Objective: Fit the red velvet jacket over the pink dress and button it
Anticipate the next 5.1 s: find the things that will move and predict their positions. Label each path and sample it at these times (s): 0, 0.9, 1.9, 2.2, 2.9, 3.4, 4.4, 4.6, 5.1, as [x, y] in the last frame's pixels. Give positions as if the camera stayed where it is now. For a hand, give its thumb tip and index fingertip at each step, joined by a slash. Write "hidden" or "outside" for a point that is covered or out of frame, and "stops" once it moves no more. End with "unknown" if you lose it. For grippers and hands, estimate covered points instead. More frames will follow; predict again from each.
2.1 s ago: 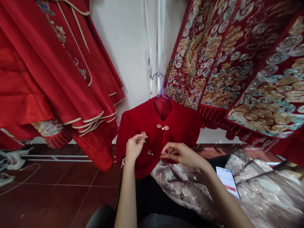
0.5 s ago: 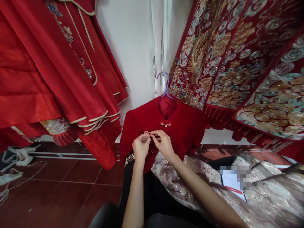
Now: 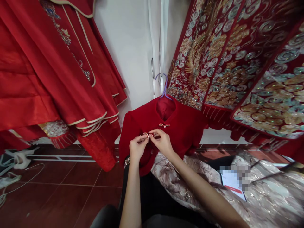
red velvet jacket: [164, 130] [162, 134] stops
left hand: [148, 138]/[148, 136] [148, 137]/[145, 136] [155, 160]/[156, 154] [154, 157]/[155, 154] [151, 160]/[152, 152] [152, 158]/[152, 153] unknown
right hand: [151, 135]/[150, 133] [165, 147]/[162, 146] [165, 155]/[161, 150] [160, 158]/[162, 155] [158, 166]/[161, 162] [155, 158]/[158, 156] [156, 152]/[158, 151] stops

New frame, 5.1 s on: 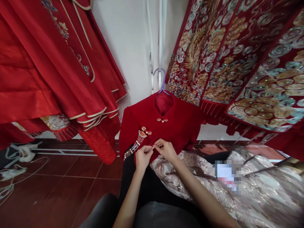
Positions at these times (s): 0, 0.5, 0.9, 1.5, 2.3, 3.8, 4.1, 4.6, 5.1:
red velvet jacket: [161, 130] [162, 131] [162, 132] [162, 132] [163, 132] [166, 135] [168, 132] [163, 108] [165, 110]
left hand: [152, 150]/[152, 148] [149, 147]/[148, 149] [152, 150]/[153, 149] [154, 149]/[153, 150] [148, 135]/[151, 136] [166, 124]/[167, 123] [166, 120]/[166, 120] [144, 109]/[136, 112] [142, 107]/[137, 114]
right hand: [156, 147]/[155, 146] [164, 158]/[159, 150] [157, 151]/[156, 146] [157, 153]/[157, 147] [167, 158]/[166, 153] [171, 153]/[168, 150] [173, 113]/[170, 109] [178, 115]/[187, 107] [185, 114]/[190, 114]

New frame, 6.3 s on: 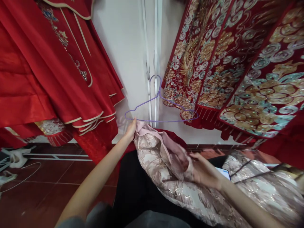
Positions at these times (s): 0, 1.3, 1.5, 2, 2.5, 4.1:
left hand: [137, 117]/[140, 122] [134, 121]/[138, 122] [135, 121]/[139, 123] [129, 123]/[128, 122] [130, 104]/[129, 104] [134, 115]/[133, 115]
right hand: [186, 159]/[180, 166] [194, 116]/[191, 115] [185, 111]/[183, 113] [184, 111]/[187, 107] [186, 109]/[186, 110] [187, 116]/[185, 115]

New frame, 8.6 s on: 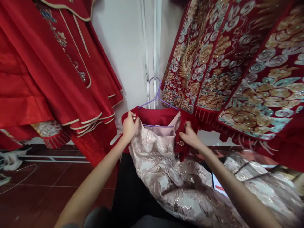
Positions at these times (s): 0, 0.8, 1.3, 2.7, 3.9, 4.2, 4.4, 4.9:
red velvet jacket: [158, 118] [160, 136] [159, 137] [159, 138] [156, 135] [154, 136] [155, 137] [157, 132]
left hand: [139, 121]/[138, 118] [149, 132]/[148, 128] [151, 132]/[153, 130] [153, 132]/[154, 130] [162, 152]/[165, 148] [140, 139]/[139, 139] [138, 143]/[138, 139] [140, 143]/[141, 136]
right hand: [178, 134]/[179, 124] [163, 135]/[163, 130] [158, 130]/[156, 129] [161, 133]/[163, 127] [165, 150]/[171, 142] [160, 155]/[165, 146] [157, 154]/[163, 146] [145, 142]/[149, 140]

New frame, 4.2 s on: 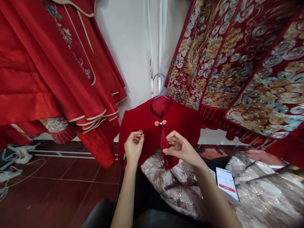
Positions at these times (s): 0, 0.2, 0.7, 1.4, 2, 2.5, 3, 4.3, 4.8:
left hand: [144, 136]/[143, 135] [142, 139]/[141, 136] [144, 139]/[145, 133] [143, 136]/[144, 133] [133, 147]/[133, 143] [141, 148]/[140, 142] [134, 146]/[125, 140] [158, 163]/[159, 157] [153, 155]/[152, 153]
right hand: [165, 151]/[170, 142] [161, 150]/[167, 143] [148, 138]/[153, 136] [147, 134]/[147, 133] [161, 149]/[159, 148] [159, 156]/[157, 154] [159, 155]/[158, 152] [170, 154]/[175, 151] [160, 156]/[165, 153]

